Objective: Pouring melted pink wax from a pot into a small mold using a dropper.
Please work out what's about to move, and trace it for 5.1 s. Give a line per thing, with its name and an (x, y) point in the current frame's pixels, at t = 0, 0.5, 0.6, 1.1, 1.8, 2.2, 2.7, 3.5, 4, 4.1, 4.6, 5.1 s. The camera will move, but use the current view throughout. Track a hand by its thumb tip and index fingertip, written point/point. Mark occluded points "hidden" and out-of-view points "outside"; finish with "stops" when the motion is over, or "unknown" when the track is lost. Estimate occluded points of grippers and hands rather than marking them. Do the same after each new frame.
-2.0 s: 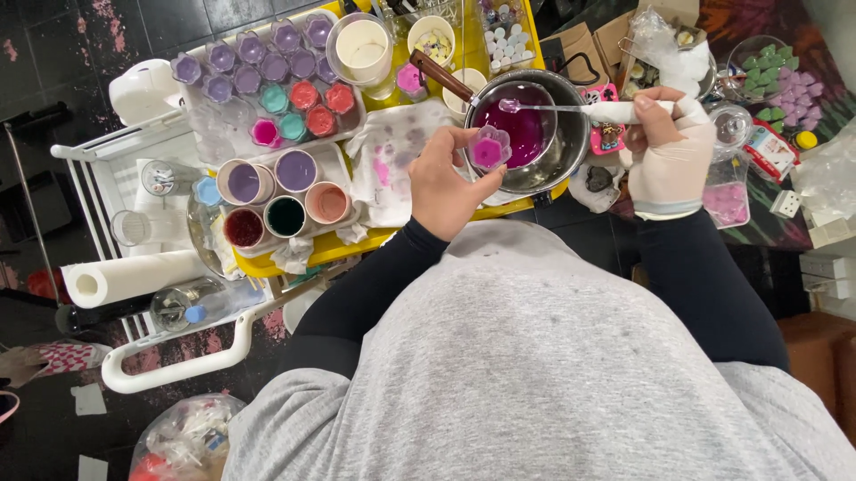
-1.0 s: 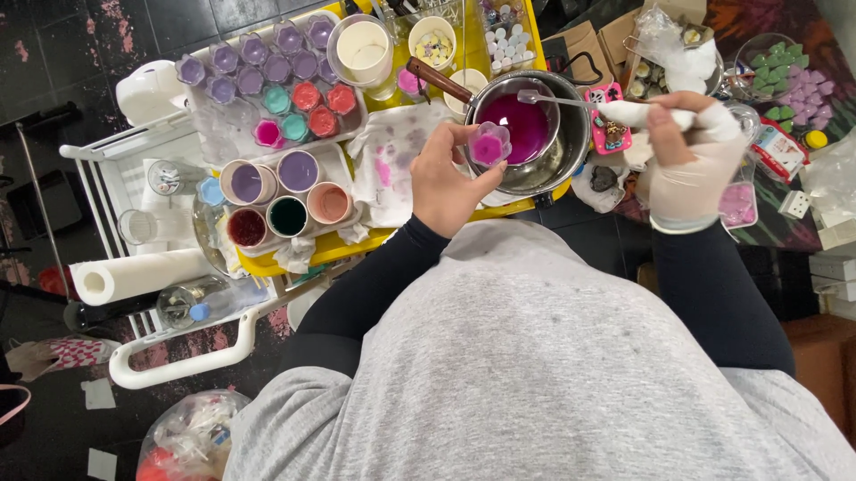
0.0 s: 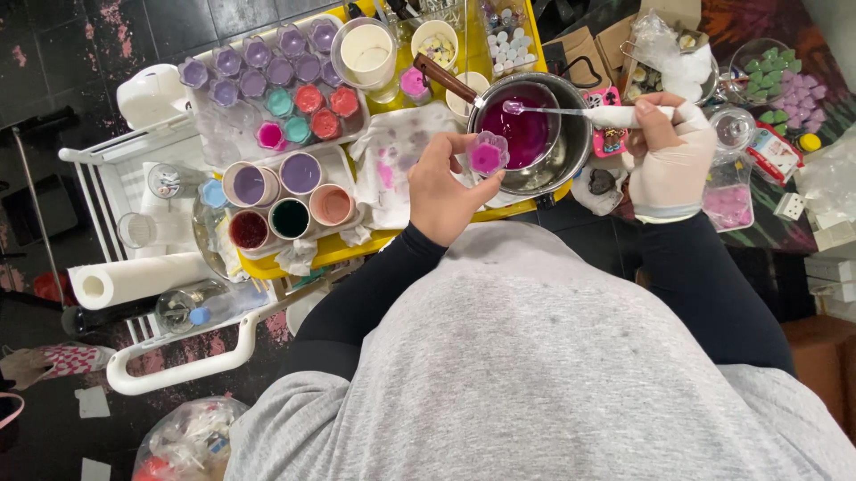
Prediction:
small metal spoon with white wrapped handle: (594, 115) (575, 166) (572, 174) (581, 121) (576, 126) (603, 120) (581, 159) (573, 130) (599, 123) (599, 133) (584, 167) (575, 129)
right hand: (642, 104)/(640, 102) (614, 173)/(619, 176) (605, 189)/(613, 183) (610, 125)/(612, 119) (619, 115)/(616, 110) (660, 111)/(660, 106) (625, 170)/(627, 170) (610, 120)/(610, 119) (657, 114)/(652, 115) (662, 123)/(658, 123) (629, 180)/(633, 177) (597, 134)/(603, 133)

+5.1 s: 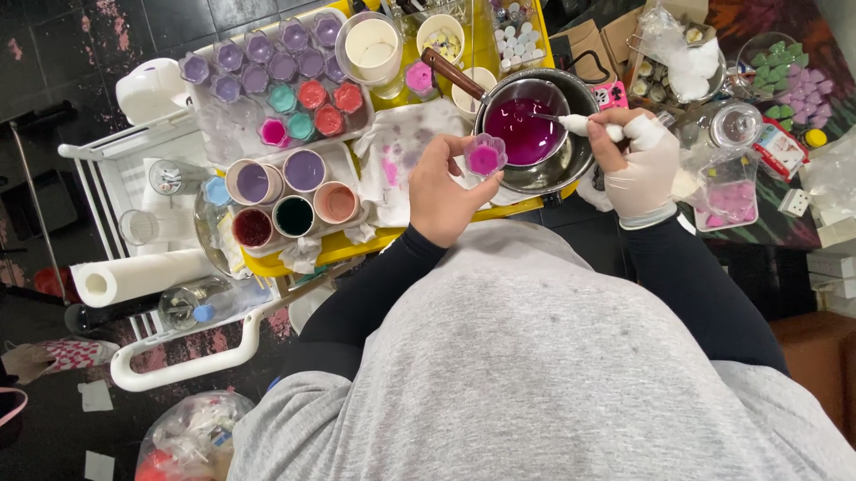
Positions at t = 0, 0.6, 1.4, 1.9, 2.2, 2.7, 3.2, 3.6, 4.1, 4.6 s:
small clear flower-shaped mold: (484, 156) (488, 154) (499, 153) (483, 162) (467, 165) (471, 154) (473, 152) (477, 153) (499, 146) (499, 145)
small metal spoon with white wrapped handle: (570, 122) (579, 121) (575, 168) (594, 113) (570, 110) (570, 113) (569, 114) (586, 107) (593, 135) (617, 126)
left hand: (497, 175)/(471, 146) (500, 173)/(473, 143) (510, 174)/(486, 143) (495, 179)/(471, 150) (481, 183)/(453, 155) (483, 173)/(457, 144) (486, 170)/(460, 140) (488, 170)/(464, 141) (508, 166)/(485, 133) (508, 165)/(483, 133)
right hand: (592, 127)/(598, 125) (624, 112)/(621, 110) (612, 181)/(619, 178) (626, 117)/(632, 110) (595, 105)/(601, 100) (605, 96)/(604, 97) (607, 96)/(606, 98) (635, 86)/(631, 90) (650, 120)/(646, 120) (677, 133)/(679, 131)

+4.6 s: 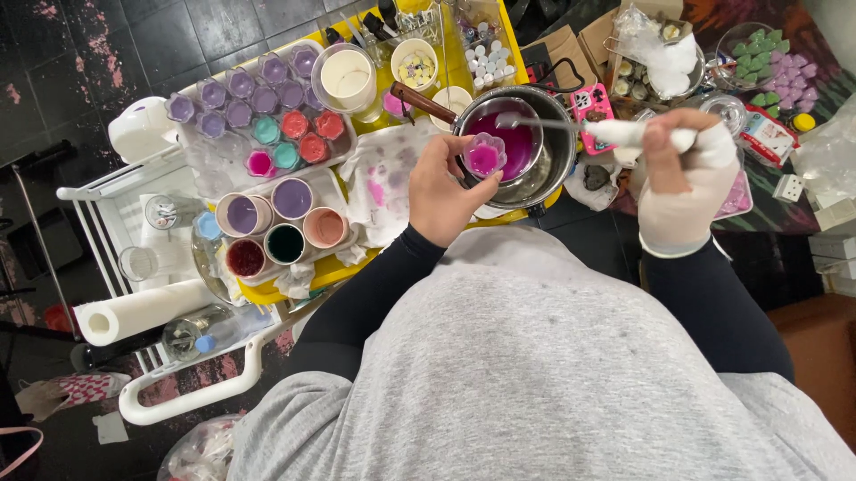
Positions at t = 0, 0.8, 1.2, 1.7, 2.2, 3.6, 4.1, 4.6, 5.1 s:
small clear flower-shaped mold: (484, 155) (460, 153) (458, 153) (471, 153) (479, 149) (467, 158) (474, 158) stops
small metal spoon with white wrapped handle: (598, 128) (550, 123) (557, 120) (579, 117) (556, 147) (558, 121) (579, 120) (564, 142) (560, 116)
left hand: (495, 175)/(468, 145) (474, 170)/(445, 142) (473, 173)/(444, 144) (483, 172)/(456, 142) (492, 167)/(465, 137) (481, 177)/(453, 146) (487, 175)/(461, 145) stops
right hand: (657, 131)/(659, 129) (581, 108)/(581, 107) (595, 101)/(592, 104) (640, 96)/(635, 96) (596, 155)/(604, 152) (597, 102)/(593, 105) (639, 95)/(633, 96) (604, 153)/(617, 150) (589, 105)/(591, 102)

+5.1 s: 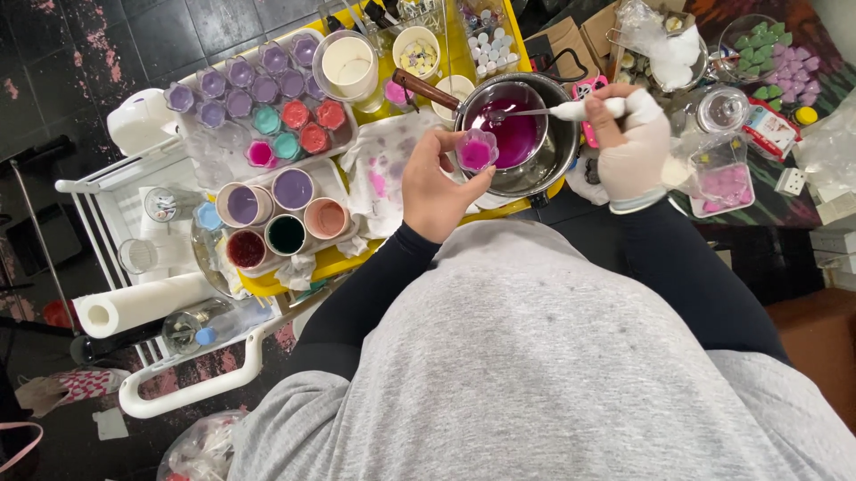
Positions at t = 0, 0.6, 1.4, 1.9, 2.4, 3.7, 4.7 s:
small metal spoon with white wrapped handle: (562, 111) (553, 115) (569, 133) (592, 107) (552, 117) (572, 134) (559, 119)
right hand: (591, 100)/(593, 98) (592, 96)/(590, 98) (620, 119)/(621, 115) (635, 102)/(635, 99) (581, 103)/(582, 102) (615, 139)/(624, 137) (594, 100)/(592, 101)

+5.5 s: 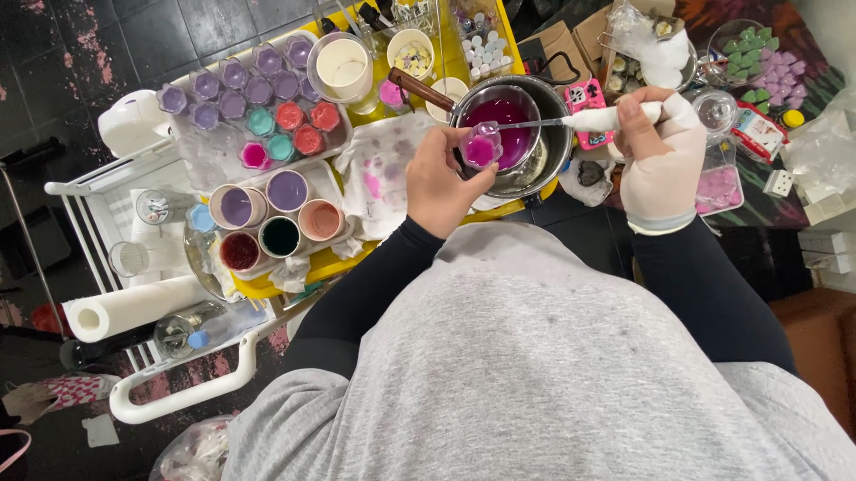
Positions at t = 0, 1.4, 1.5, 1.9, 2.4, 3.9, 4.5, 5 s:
small clear flower-shaped mold: (480, 148) (462, 153) (463, 153) (471, 153) (481, 147) (466, 155) (486, 144) (486, 144)
small metal spoon with white wrapped handle: (576, 120) (545, 117) (549, 117) (572, 108) (564, 137) (556, 120) (584, 123) (604, 107)
left hand: (491, 166)/(464, 138) (474, 173)/(447, 142) (475, 174)/(446, 143) (483, 174)/(458, 142) (492, 166)/(466, 137) (479, 174)/(451, 143) (499, 162)/(473, 133) (497, 163)/(473, 135)
right hand: (628, 102)/(628, 101) (583, 100)/(581, 101) (585, 99)/(584, 102) (623, 86)/(619, 90) (606, 135)/(610, 130) (596, 99)/(592, 105) (640, 106)/(635, 114) (664, 103)/(662, 100)

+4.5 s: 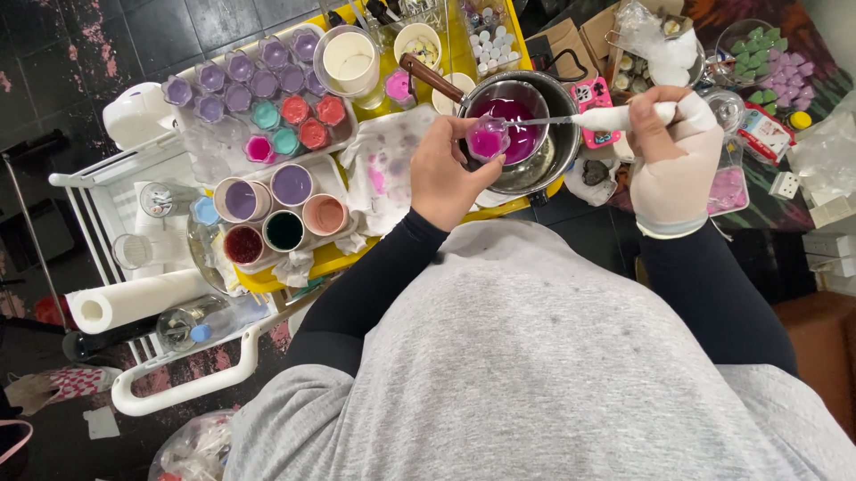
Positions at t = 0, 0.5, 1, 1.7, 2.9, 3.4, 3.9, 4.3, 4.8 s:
small clear flower-shaped mold: (487, 139) (486, 139) (475, 148) (472, 145) (495, 115) (497, 113) (497, 117) (508, 104) (509, 103)
small metal spoon with white wrapped handle: (584, 119) (605, 103) (552, 115) (572, 100) (579, 90) (568, 92) (585, 81) (606, 76) (621, 68)
left hand: (500, 158)/(474, 128) (498, 158)/(474, 130) (487, 168)/(462, 136) (483, 164)/(458, 135) (506, 131)/(482, 104) (510, 131)/(486, 102) (509, 134)/(484, 107) (517, 122)/(492, 96) (522, 119)/(495, 95)
right hand: (642, 101)/(637, 109) (665, 98)/(664, 96) (581, 102)/(583, 102) (616, 80)/(610, 83) (608, 91)/(608, 89) (592, 81)/(593, 83) (631, 65)/(623, 66) (658, 58)/(653, 57) (669, 71)/(669, 66)

